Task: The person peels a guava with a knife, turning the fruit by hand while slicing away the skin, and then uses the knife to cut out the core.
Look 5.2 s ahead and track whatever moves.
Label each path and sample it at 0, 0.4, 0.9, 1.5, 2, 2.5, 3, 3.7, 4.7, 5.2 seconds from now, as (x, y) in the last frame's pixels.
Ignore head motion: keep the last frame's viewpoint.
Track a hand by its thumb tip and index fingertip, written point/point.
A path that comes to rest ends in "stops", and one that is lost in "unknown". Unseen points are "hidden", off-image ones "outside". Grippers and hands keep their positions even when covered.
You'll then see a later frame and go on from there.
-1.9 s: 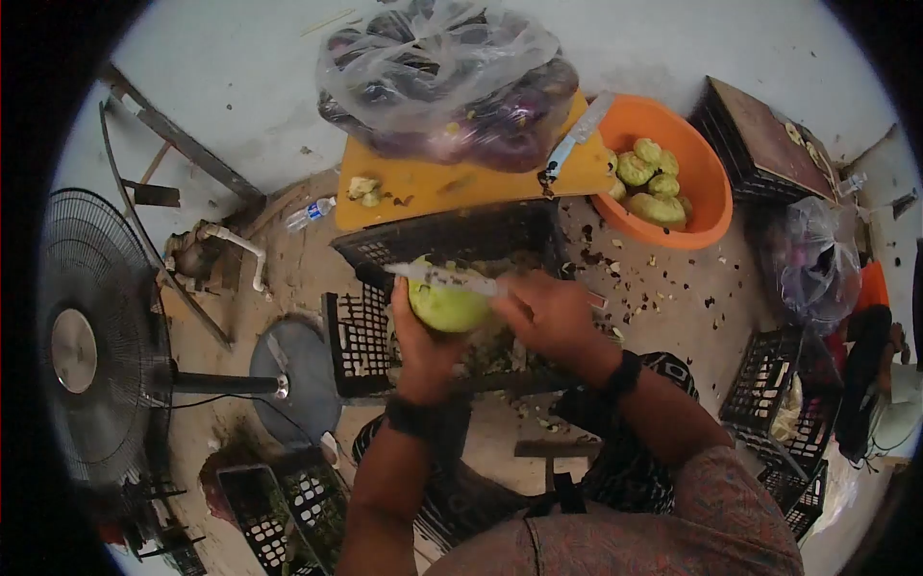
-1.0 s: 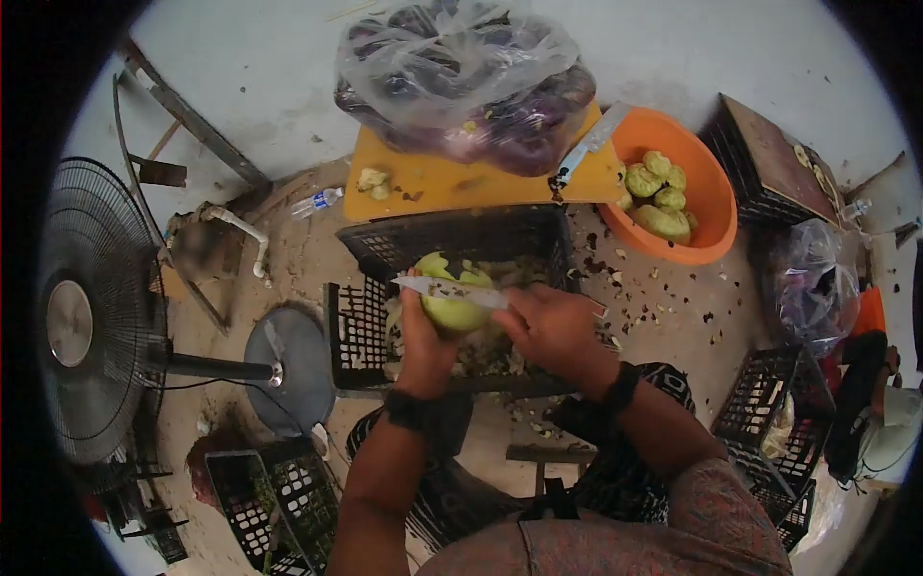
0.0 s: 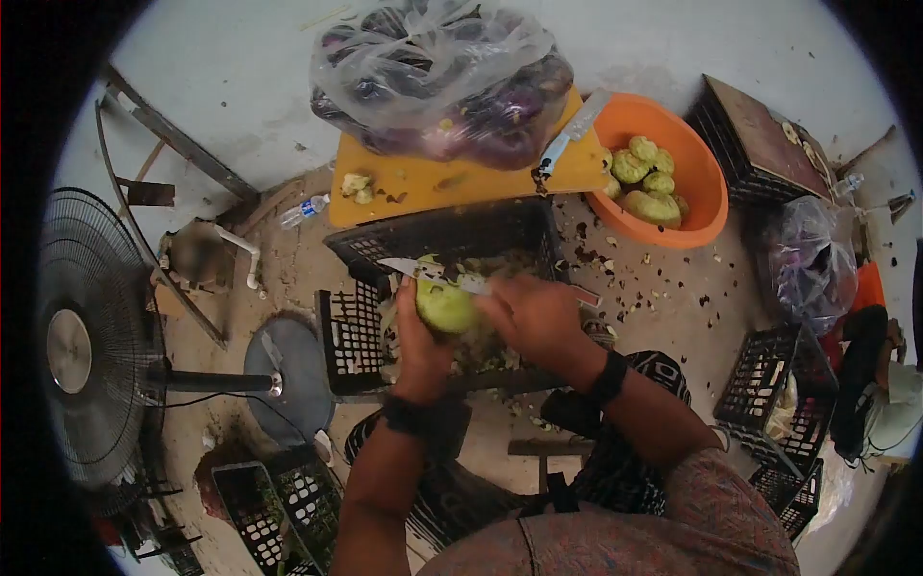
pale green round fruit: (447, 302) (443, 300) (446, 298) (434, 296) (433, 296) (439, 296) (436, 292) (444, 298) (431, 292) (442, 288)
pointed paring knife: (454, 278) (454, 274) (458, 267) (448, 286) (449, 284) (451, 281) (452, 288) (457, 271) (456, 287) (465, 251)
left hand: (406, 277)/(432, 266) (397, 278)/(421, 266) (415, 282)/(422, 268) (386, 282)/(423, 259) (384, 283)/(426, 259) (384, 281)/(421, 257) (384, 280)/(423, 256) (393, 286)/(432, 265) (379, 282)/(411, 254) (391, 278)/(430, 253)
right hand: (478, 306)/(498, 297) (477, 302)/(495, 300) (486, 293)/(503, 300) (480, 308)/(487, 292) (479, 314)/(489, 296) (483, 314)/(498, 303) (485, 315)/(497, 300) (486, 303)/(499, 291) (486, 315)/(501, 305) (503, 291)/(506, 284)

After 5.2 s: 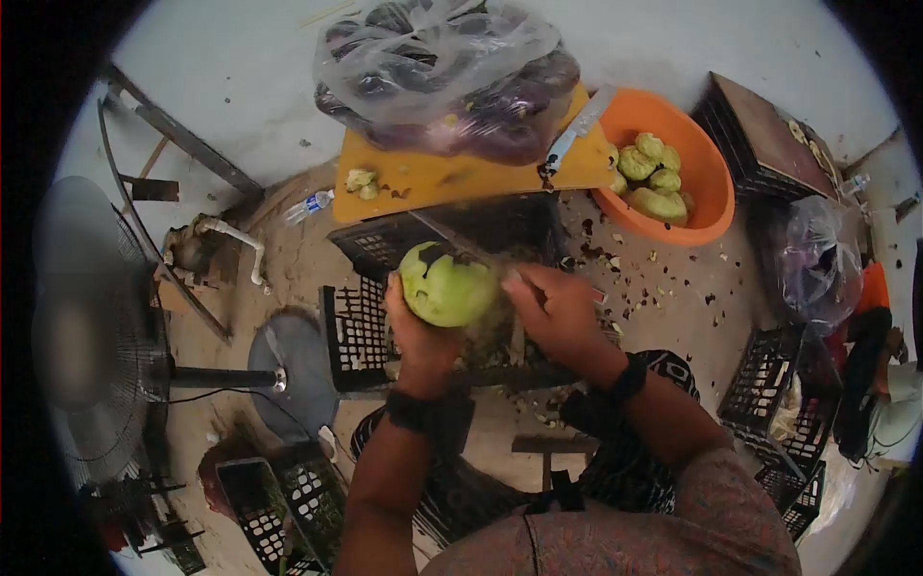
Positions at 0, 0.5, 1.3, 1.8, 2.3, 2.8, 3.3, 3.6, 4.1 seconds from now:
pointed paring knife: (470, 248) (431, 272) (441, 271) (451, 281) (448, 272) (454, 267) (455, 255) (474, 246) (461, 271)
left hand: (396, 275)/(435, 250) (429, 279)/(443, 266) (385, 271)/(416, 251) (401, 271)/(427, 259) (416, 275)/(429, 265) (414, 272)/(418, 259) (428, 276)/(422, 261) (428, 276)/(436, 257) (428, 276)/(434, 258)
right hand: (509, 288)/(512, 281) (471, 305)/(470, 276) (487, 293)/(483, 273) (490, 302)/(491, 280) (481, 297)/(488, 278) (490, 296)/(501, 288) (492, 285)/(505, 289) (501, 271)/(503, 270) (495, 295)/(497, 271)

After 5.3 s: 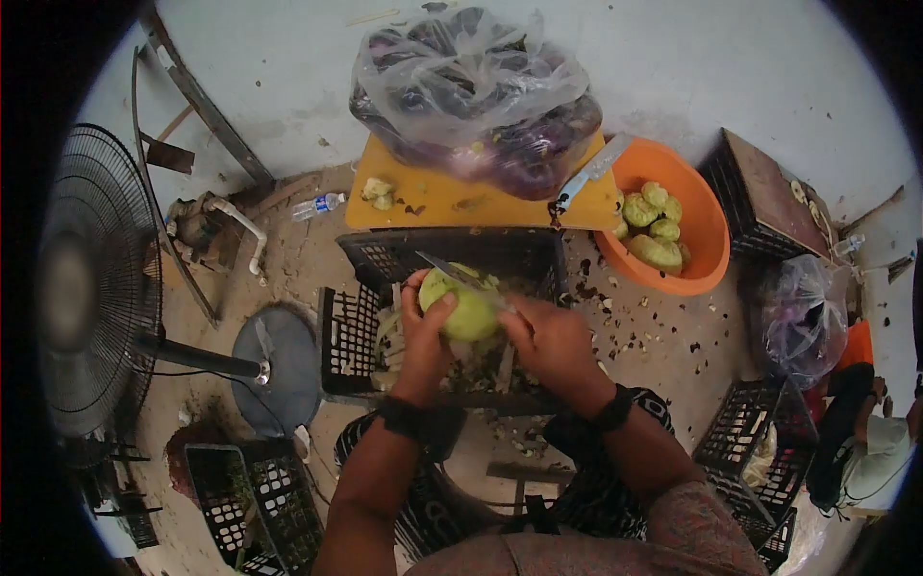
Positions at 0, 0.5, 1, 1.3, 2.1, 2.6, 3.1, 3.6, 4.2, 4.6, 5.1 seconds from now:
pointed paring knife: (476, 284) (478, 273) (473, 279) (475, 280) (466, 277) (473, 297) (471, 291) (478, 310) (475, 293) (485, 278) (479, 304)
left hand: (449, 295)/(435, 272) (468, 304)/(437, 274) (446, 300)/(431, 270) (451, 305)/(434, 271) (404, 289)/(443, 270) (406, 278)/(450, 258) (413, 280)/(453, 262) (409, 276)/(464, 260) stops
right hand: (505, 318)/(508, 301) (506, 311)/(512, 310) (503, 314)/(507, 308) (504, 314)/(508, 309) (499, 316)/(496, 306) (506, 335)/(508, 305) (510, 329)/(512, 306) (510, 343)/(511, 311) (505, 332)/(515, 310) (515, 319)/(512, 313) (518, 334)/(523, 319)

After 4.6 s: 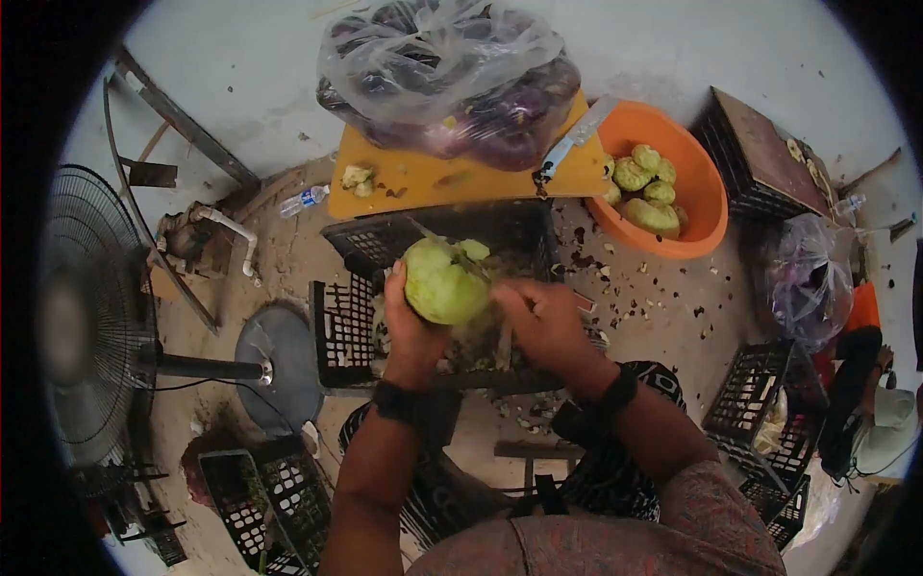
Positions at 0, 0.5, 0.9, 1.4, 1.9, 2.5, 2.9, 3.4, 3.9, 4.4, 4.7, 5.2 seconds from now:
pale green round fruit: (446, 281) (443, 282) (443, 287) (442, 280) (453, 285) (466, 291) (438, 276) (446, 279) (460, 274) (452, 274) (437, 271) (443, 279)
pointed paring knife: (461, 256) (457, 284) (454, 267) (472, 256) (472, 245) (496, 246) (508, 248) (489, 253) (498, 241) (491, 247) (445, 287) (484, 242)
left hand: (396, 262)/(436, 243) (391, 260)/(439, 243) (400, 267)/(431, 249) (398, 266)/(426, 250) (406, 264)/(441, 247) (421, 269)/(459, 255) (386, 266)/(436, 243) (391, 265)/(416, 246) (411, 260)/(459, 244) (401, 261)/(451, 241) (383, 262)/(429, 241) (392, 264)/(434, 245)
right hand: (496, 297)/(494, 290) (500, 313)/(505, 295) (484, 305)/(498, 295) (496, 266)/(495, 283) (494, 278)/(499, 263) (506, 269)/(519, 278) (507, 275)/(524, 281) (475, 293)/(484, 296) (475, 297)/(493, 267) (494, 289)/(502, 262) (495, 306)/(486, 277) (509, 279)/(514, 255)

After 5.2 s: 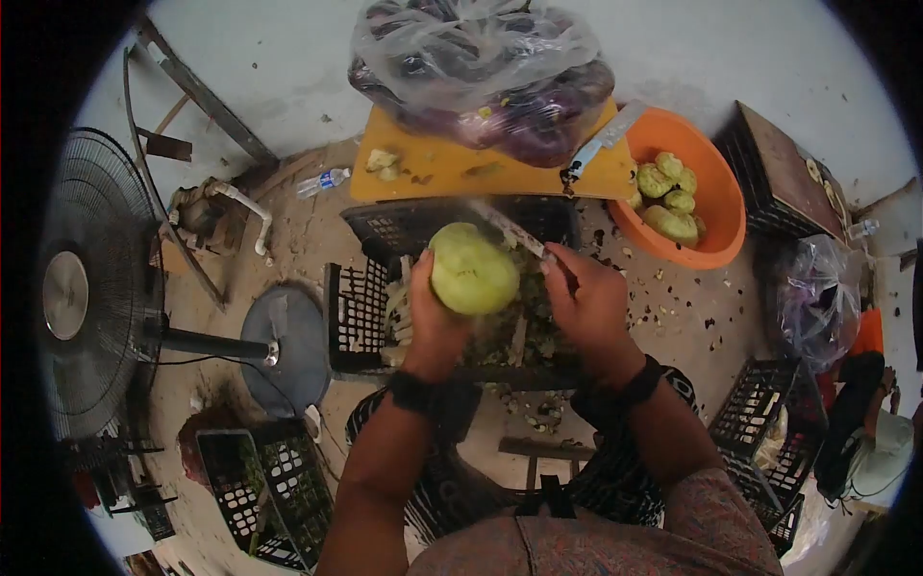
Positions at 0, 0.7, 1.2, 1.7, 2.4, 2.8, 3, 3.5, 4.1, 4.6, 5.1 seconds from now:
pale green round fruit: (472, 269) (462, 265) (459, 270) (459, 268) (460, 269) (462, 274) (460, 275) (463, 268) (490, 281) (472, 262) (473, 262)
pointed paring knife: (519, 235) (489, 273) (483, 269) (486, 257) (482, 263) (482, 261) (483, 253) (530, 225) (525, 241) (487, 267) (494, 268)
left hand: (421, 250)/(464, 235) (400, 250)/(453, 227) (404, 253)/(445, 231) (416, 258)/(441, 232) (411, 252)/(451, 231) (415, 253)/(458, 235) (410, 257)/(451, 237) (409, 255)/(461, 232) (439, 254)/(488, 244) (436, 263)/(462, 238) (457, 270)/(449, 232)
right hand: (542, 274)/(548, 250) (524, 308)/(530, 283) (523, 303)/(526, 288) (517, 296)/(521, 287) (516, 295)/(520, 296) (511, 293)/(527, 294) (511, 285)/(519, 288) (534, 259)/(529, 268) (531, 275)/(537, 250) (533, 294)/(531, 269) (528, 297)/(531, 277)

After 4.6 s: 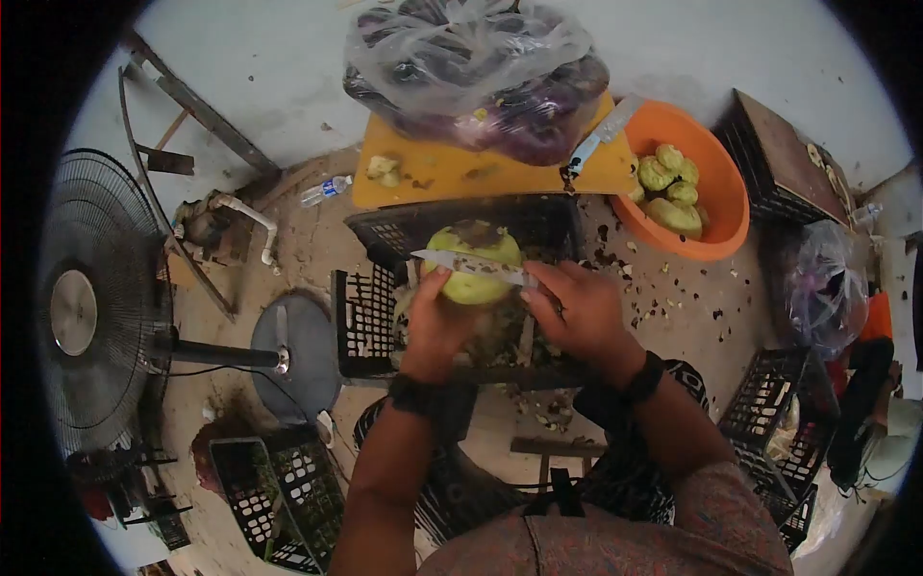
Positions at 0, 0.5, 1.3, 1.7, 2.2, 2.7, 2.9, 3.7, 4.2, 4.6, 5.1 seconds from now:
pale green round fruit: (473, 264) (474, 263) (478, 268) (481, 272) (478, 267) (490, 276) (487, 270) (479, 271) (472, 265) (464, 269) (462, 269)
pointed paring knife: (487, 268) (494, 268) (507, 252) (500, 252) (520, 241) (527, 241) (507, 244) (494, 256) (490, 268) (487, 255) (502, 246)
left hand: (438, 265)/(463, 240) (458, 271)/(449, 234) (468, 271)/(452, 240) (461, 269)/(458, 245) (458, 269)/(449, 242) (451, 275)/(476, 251) (461, 276)/(475, 244) (476, 281)/(454, 244) (469, 279)/(443, 240) (481, 279)/(436, 244) (459, 281)/(430, 241)
right hand: (534, 292)/(531, 267) (529, 296)/(532, 275) (528, 271)/(534, 283) (528, 281)/(543, 275) (532, 257)/(538, 271) (538, 264)/(537, 264) (534, 275)/(539, 267) (523, 288)/(531, 271) (523, 299)/(537, 292) (511, 285)/(521, 282) (517, 267)/(520, 271)

